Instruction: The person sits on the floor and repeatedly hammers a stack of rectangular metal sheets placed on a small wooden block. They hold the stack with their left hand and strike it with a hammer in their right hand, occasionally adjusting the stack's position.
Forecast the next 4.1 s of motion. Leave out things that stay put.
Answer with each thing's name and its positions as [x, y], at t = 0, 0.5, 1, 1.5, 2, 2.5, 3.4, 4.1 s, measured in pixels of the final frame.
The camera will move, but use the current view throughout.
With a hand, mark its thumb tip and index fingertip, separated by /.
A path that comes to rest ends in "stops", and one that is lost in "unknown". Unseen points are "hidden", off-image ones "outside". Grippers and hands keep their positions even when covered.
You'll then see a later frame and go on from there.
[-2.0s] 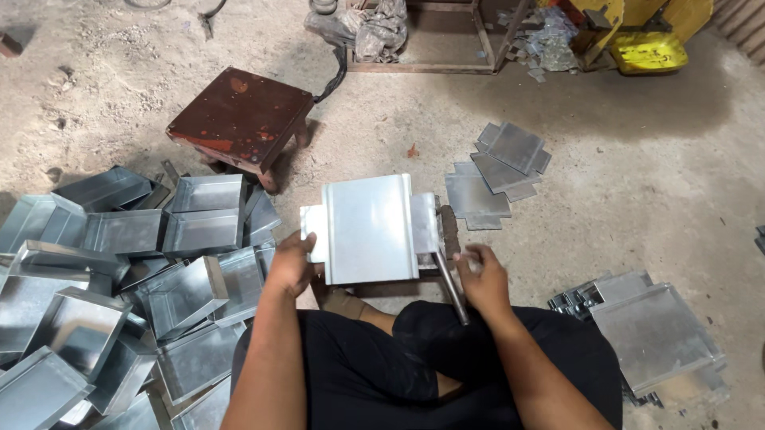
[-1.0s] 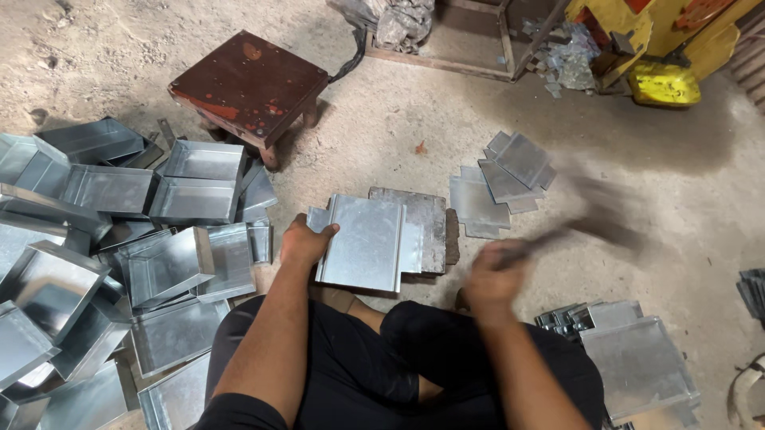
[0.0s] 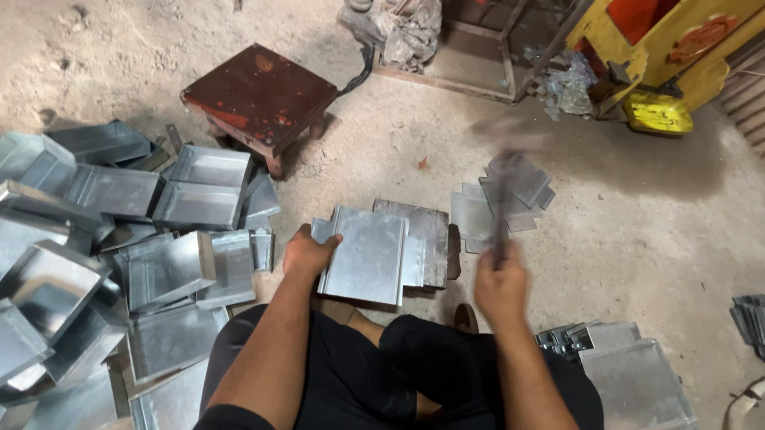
ball-peen hammer: [503, 203] [446, 229] [583, 272] [678, 256] [533, 197] [435, 241] [611, 212] [681, 276]
right hand: [487, 248]/[492, 244] [455, 272]/[462, 259] [523, 248]/[520, 233] [604, 251]/[597, 249] [508, 225]/[504, 223] [435, 263]/[446, 253] [541, 245]/[536, 247] [607, 264]/[594, 264]

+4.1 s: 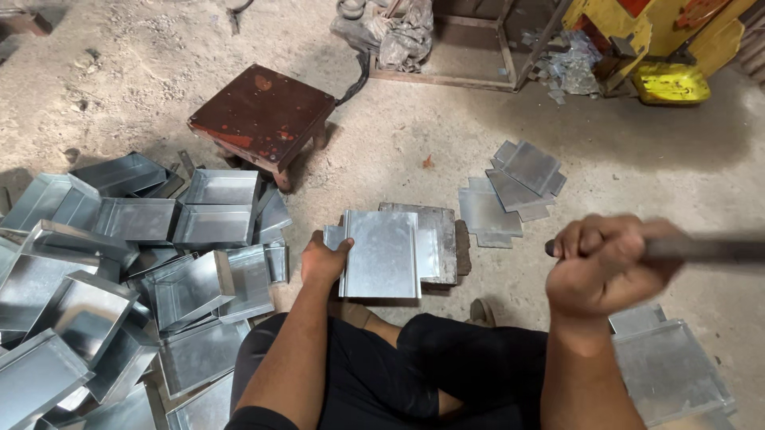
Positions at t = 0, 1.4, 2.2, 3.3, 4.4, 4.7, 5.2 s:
ball-peen hammer: [687, 250] [630, 300] [440, 252] [626, 266] [607, 205] [444, 260] [588, 294]
right hand: [611, 244]/[600, 245] [545, 274]/[544, 264] [448, 279]/[457, 270] [555, 261]/[554, 245] [559, 235]/[548, 235] [445, 266]/[447, 268] [531, 279]/[529, 263]

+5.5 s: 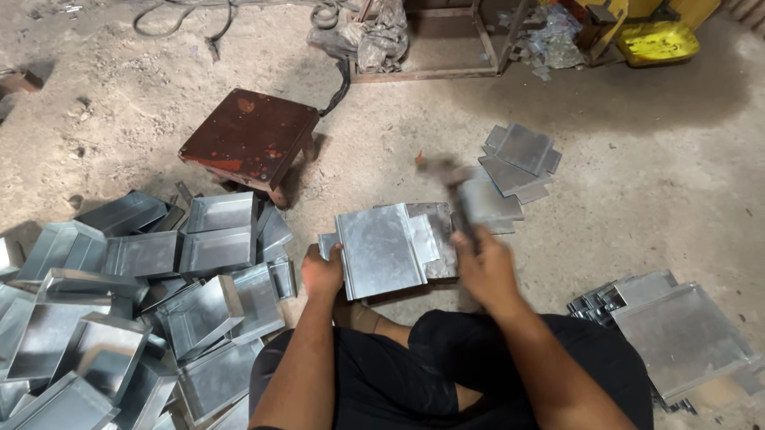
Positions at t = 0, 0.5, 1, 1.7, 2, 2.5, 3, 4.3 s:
ball-peen hammer: [463, 217] [437, 259] [564, 278] [484, 262] [477, 213] [443, 248] [464, 260] [465, 266]
left hand: [338, 244]/[325, 248] [338, 244]/[325, 251] [339, 244]/[327, 249] [334, 244]/[323, 249] [330, 245]/[320, 250] [327, 245]/[318, 251] stops
right hand: [458, 241]/[465, 235] [439, 269]/[448, 270] [548, 279]/[537, 251] [459, 263]/[462, 261] [474, 243]/[474, 243] [447, 272]/[453, 269] [454, 262]/[472, 249] [466, 286]/[470, 280]

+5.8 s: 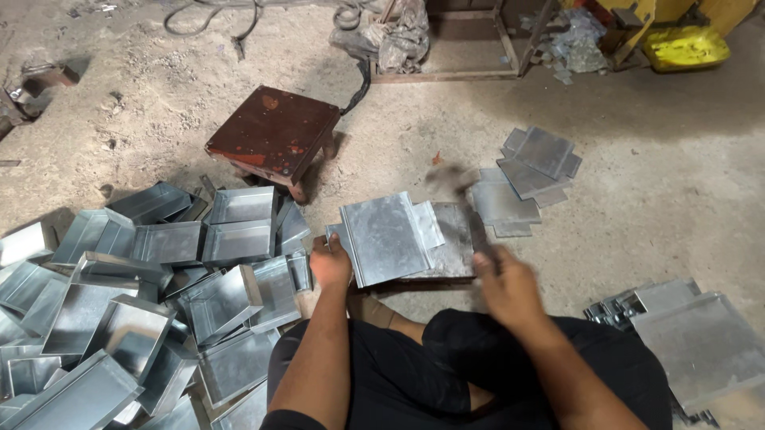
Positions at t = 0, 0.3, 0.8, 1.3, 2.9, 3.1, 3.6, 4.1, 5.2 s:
ball-peen hammer: [477, 229] [637, 308] [669, 222] [487, 222] [483, 273] [477, 241] [456, 280] [541, 276] [471, 275]
right hand: [483, 263]/[487, 258] [544, 286]/[545, 284] [588, 251]/[576, 243] [496, 260]/[500, 256] [478, 289]/[487, 283] [486, 278]/[491, 279] [463, 298]/[473, 296] [487, 295]/[485, 285] [471, 300]/[480, 300]

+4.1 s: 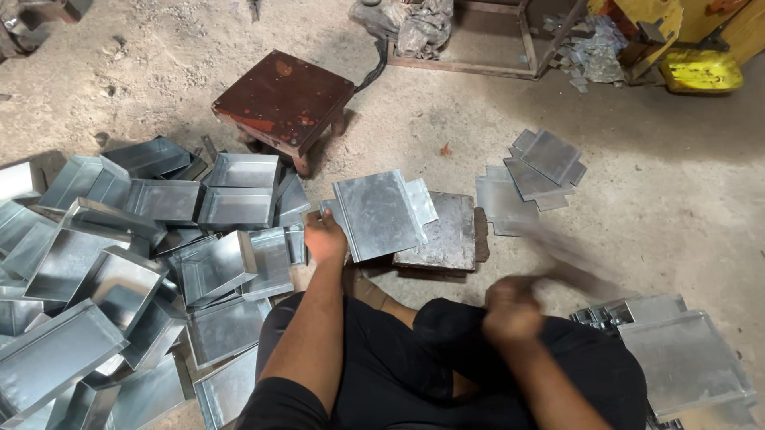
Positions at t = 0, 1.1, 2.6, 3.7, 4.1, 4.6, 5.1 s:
ball-peen hammer: [544, 275] [469, 268] [559, 199] [486, 238] [495, 234] [482, 244] [469, 245]
left hand: [328, 211]/[323, 216] [332, 212]/[321, 215] [346, 221]/[352, 208] [340, 219]/[347, 207] [338, 220]/[345, 208] [334, 213]/[341, 203] [334, 212]/[339, 201]
right hand: [488, 287]/[487, 278] [467, 292]/[474, 293] [535, 229]/[560, 201] [477, 249]/[481, 233] [486, 245]/[498, 226] [476, 255]/[484, 232] [471, 254]/[477, 236]

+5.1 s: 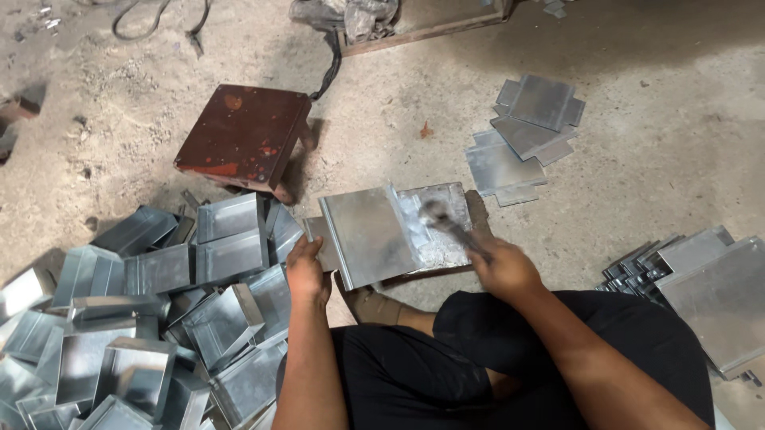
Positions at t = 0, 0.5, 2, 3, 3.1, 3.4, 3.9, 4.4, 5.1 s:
notched galvanized metal sheet: [368, 235] [366, 233] [411, 236] [406, 248] [407, 248] [403, 246] stops
ball-peen hammer: [464, 238] [463, 237] [527, 209] [713, 210] [688, 207] [506, 160] [462, 209] [485, 221] [459, 229]
left hand: [319, 238]/[322, 224] [315, 238]/[319, 225] [345, 267]/[343, 239] [389, 255]/[340, 240] [391, 255]/[342, 241] [386, 251]/[340, 236] [383, 247]/[343, 240] [384, 252]/[334, 243] [375, 244]/[341, 258]
right hand: [468, 247]/[469, 227] [473, 254]/[471, 231] [517, 218]/[517, 208] [708, 212]/[697, 200] [582, 212]/[594, 195] [502, 194]/[515, 170] [468, 226]/[472, 202] [489, 229]/[500, 201] [466, 245]/[463, 213]

